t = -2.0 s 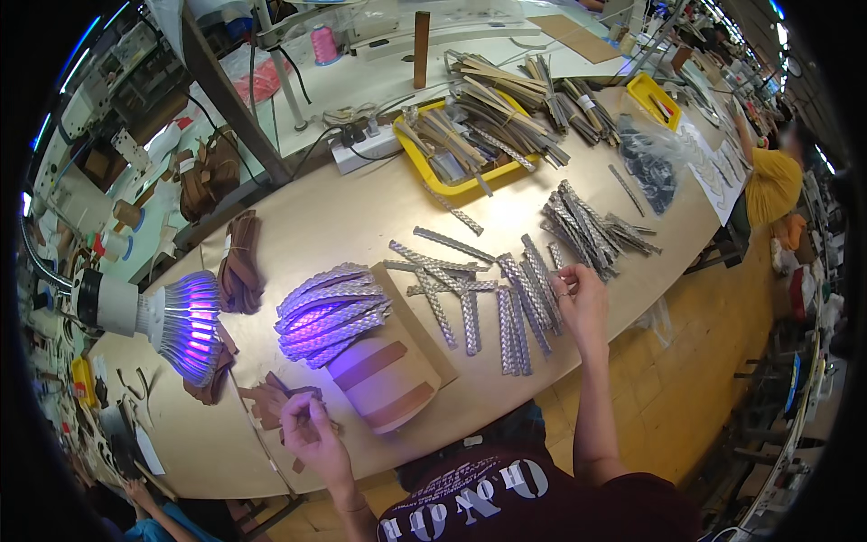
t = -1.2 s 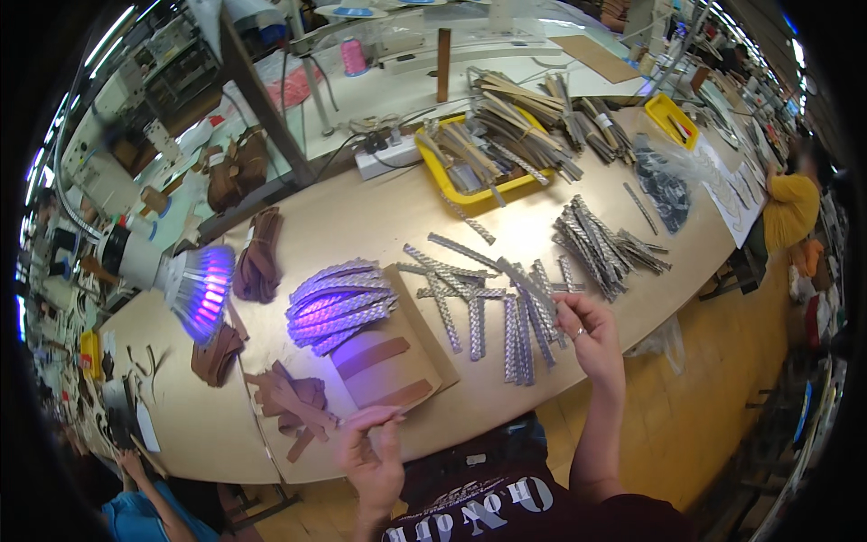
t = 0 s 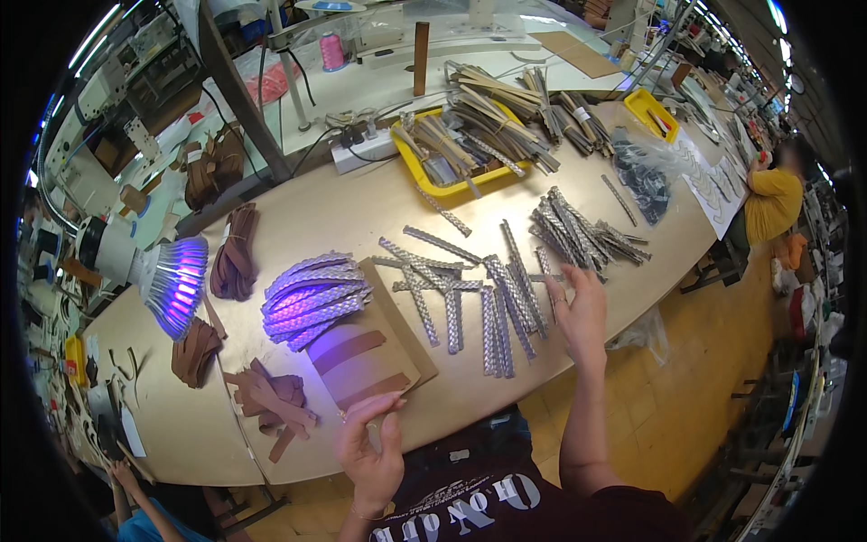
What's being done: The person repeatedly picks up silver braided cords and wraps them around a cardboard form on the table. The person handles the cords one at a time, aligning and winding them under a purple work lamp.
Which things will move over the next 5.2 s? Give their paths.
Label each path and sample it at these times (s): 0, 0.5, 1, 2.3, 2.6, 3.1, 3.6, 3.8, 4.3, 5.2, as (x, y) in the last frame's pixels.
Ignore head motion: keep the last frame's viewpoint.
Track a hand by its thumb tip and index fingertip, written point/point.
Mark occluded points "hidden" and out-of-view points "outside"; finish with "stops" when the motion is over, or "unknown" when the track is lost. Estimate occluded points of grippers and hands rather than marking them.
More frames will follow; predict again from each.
silver braided strip: (547, 276) (551, 259) (421, 336) (486, 416) (478, 396) (445, 407) (456, 395) (461, 393) (456, 394) (455, 400)
left hand: (386, 414)/(387, 399) (392, 413)/(394, 403) (394, 417)/(391, 407) (465, 436)/(482, 411) (458, 416)/(460, 400) (480, 445)/(466, 410) (486, 437)/(475, 398) (485, 437)/(475, 397) (481, 436)/(471, 401) (480, 441)/(467, 405)
right hand: (552, 279)/(563, 267) (564, 291)/(570, 289) (453, 322)/(454, 317) (490, 417)/(477, 380) (492, 386)/(489, 377) (486, 394)/(489, 385) (487, 390)/(492, 386) (486, 391)/(489, 386) (462, 407)/(469, 403) (464, 400)/(461, 380)

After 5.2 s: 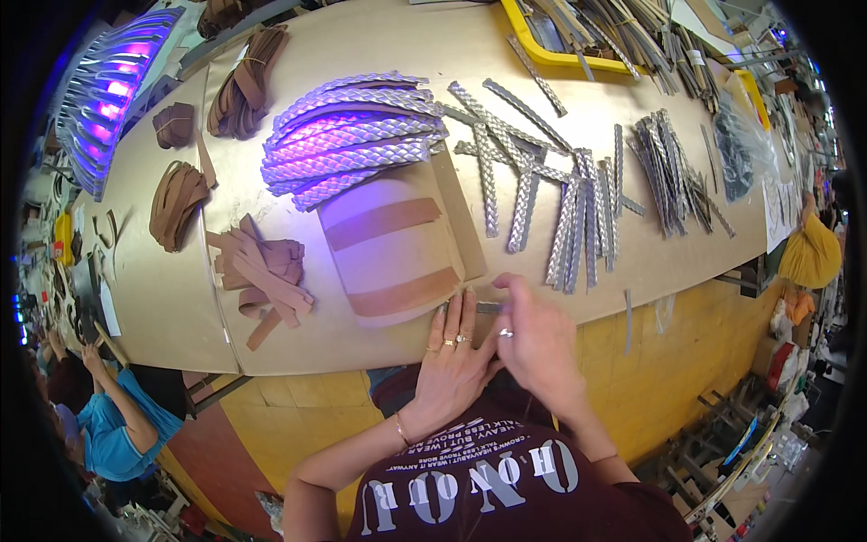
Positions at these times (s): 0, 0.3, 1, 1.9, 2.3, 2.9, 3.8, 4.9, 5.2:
silver braided strip: (486, 308) (492, 309) (488, 309) (483, 308) (485, 309) (484, 308) (486, 309) (476, 277) (402, 225)
right hand: (502, 314)/(504, 287) (509, 313)/(513, 302) (519, 312)/(526, 287) (528, 312)/(531, 301) (525, 310)/(544, 295) (526, 314)/(552, 285) (527, 348)/(523, 313) (496, 276)/(494, 259) (401, 219)/(412, 196)

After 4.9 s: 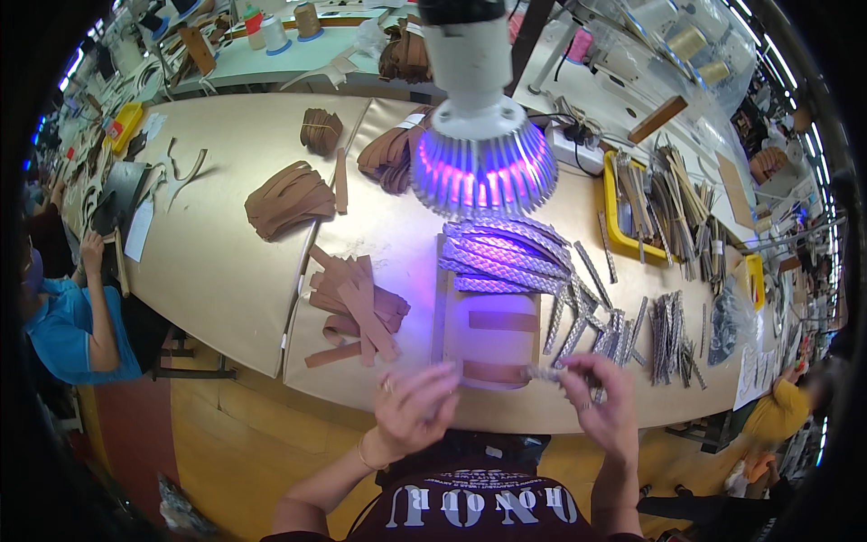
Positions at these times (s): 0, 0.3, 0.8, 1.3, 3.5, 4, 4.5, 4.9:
silver braided strip: (545, 374) (515, 325) (510, 330) (507, 328) (485, 338) (496, 332) stops
brown leather strip: (501, 321) (501, 321) hidden hidden (485, 344) (496, 338) stops
left hand: (451, 393)/(451, 378) (473, 356)/(472, 332) (484, 364)/(486, 339) (485, 365)/(488, 341) (479, 395)/(486, 347) (493, 395)/(489, 341) (502, 396)/(491, 340) (503, 397)/(490, 343)
right hand: (559, 376)/(560, 365) (520, 321)/(529, 309) (516, 324)/(536, 325) (513, 324)/(542, 325) (501, 330)/(513, 337) (524, 320)/(528, 334) (522, 316)/(523, 330) (514, 317)/(516, 331)

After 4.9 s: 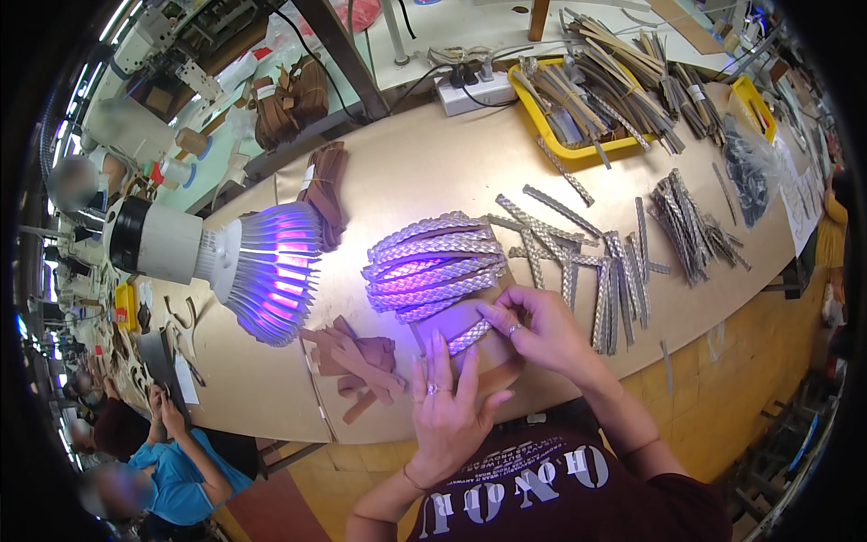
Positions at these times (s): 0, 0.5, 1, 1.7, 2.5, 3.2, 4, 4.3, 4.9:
silver braided strip: (469, 336) (463, 345) (454, 261) hidden hidden hidden hidden hidden hidden
brown leather strip: (499, 374) (499, 374) (499, 374) (477, 366) (473, 342) stops
left hand: (509, 390)/(469, 347) (490, 392)/(446, 353) (473, 314)/(423, 250) (457, 391)/(428, 361) (482, 396)/(440, 355) (461, 398)/(424, 364) (469, 406)/(459, 383) (490, 406)/(482, 384) (570, 403)/(580, 392)
right hand: (483, 311)/(498, 317) (487, 316)/(503, 323) (500, 249)/(527, 265) (481, 374)/(489, 351) (633, 286)/(638, 285) (631, 284)/(637, 282) (648, 277)/(651, 274) (629, 284)/(639, 275) (631, 283)/(641, 286)

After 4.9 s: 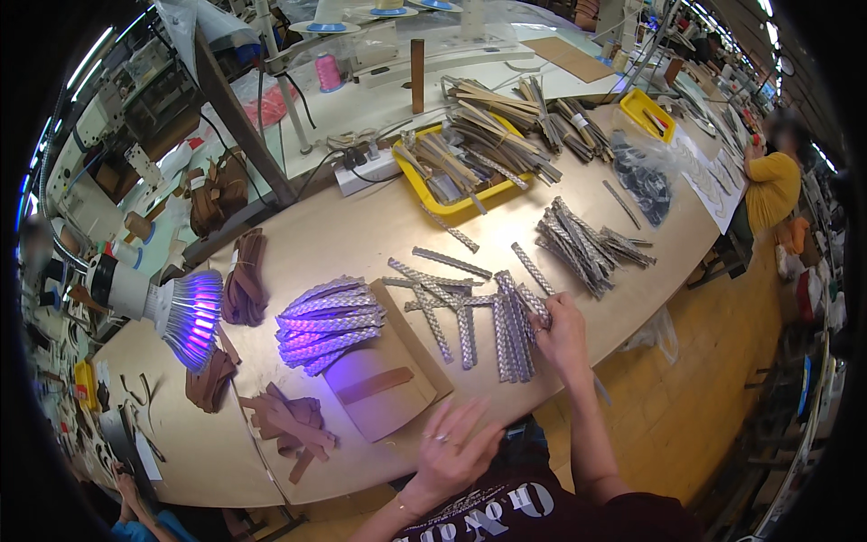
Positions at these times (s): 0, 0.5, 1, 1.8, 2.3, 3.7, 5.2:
silver braided strip: (535, 306) (543, 326) (634, 289) (442, 308) (348, 361) (384, 385) (396, 385)
brown leather strip: (375, 385) (375, 385) (375, 385) (375, 385) (375, 385) (375, 385) (393, 391)
left hand: (492, 432)/(495, 418) (529, 360)/(537, 323) (531, 355)/(540, 320) (395, 425)/(390, 395) (320, 379)/(298, 350) (405, 425)/(374, 399) (390, 427)/(360, 401)
right hand: (535, 312)/(546, 313) (544, 320)/(540, 317) (625, 287)/(602, 281) (441, 299)/(402, 305) (385, 367)/(357, 333) (390, 383)/(387, 354) (408, 376)/(429, 368)

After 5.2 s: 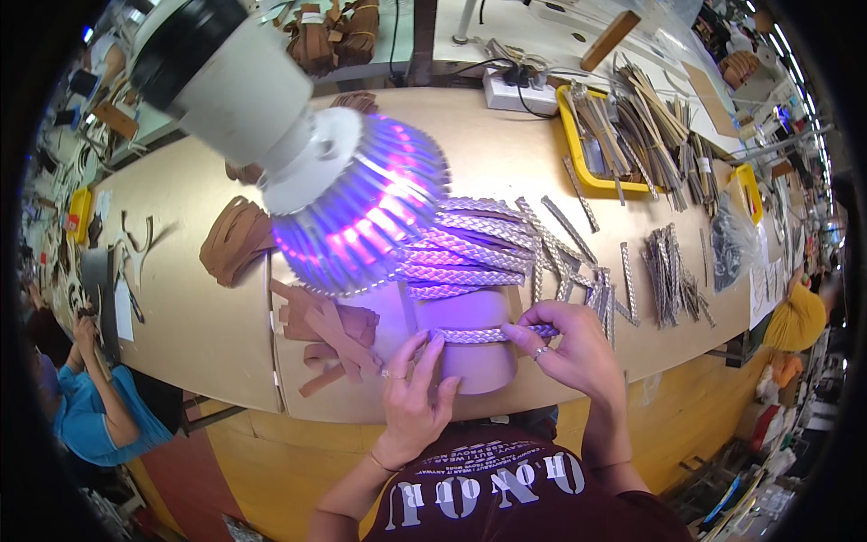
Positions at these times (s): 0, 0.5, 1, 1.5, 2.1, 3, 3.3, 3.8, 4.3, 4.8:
silver braided strip: (488, 335) (463, 337) (471, 332) (470, 331) (466, 334) (470, 238) hidden hidden hidden hidden
brown leather strip: (485, 341) (465, 345) (473, 339) (474, 338) (471, 341) hidden hidden hidden hidden hidden
brown leather strip: hidden hidden hidden hidden hidden hidden hidden (302, 322) (405, 460) (465, 321)
left hand: (455, 374)/(439, 337) (446, 379)/(420, 342) (477, 385)/(465, 343) (477, 384)/(459, 341) (473, 386)/(455, 345) (464, 347)/(449, 317) (335, 318)/(319, 303) (317, 321)/(310, 318) (387, 447)/(380, 448) (425, 327)/(418, 325)
right hand: (508, 332)/(524, 329) (479, 335)/(495, 330) (511, 330)/(530, 332) (506, 323)/(517, 328) (499, 326)/(508, 330) (528, 235)/(539, 249) (549, 243)/(565, 264) (448, 360)/(469, 350) (442, 471)/(406, 448) (510, 307)/(516, 287)

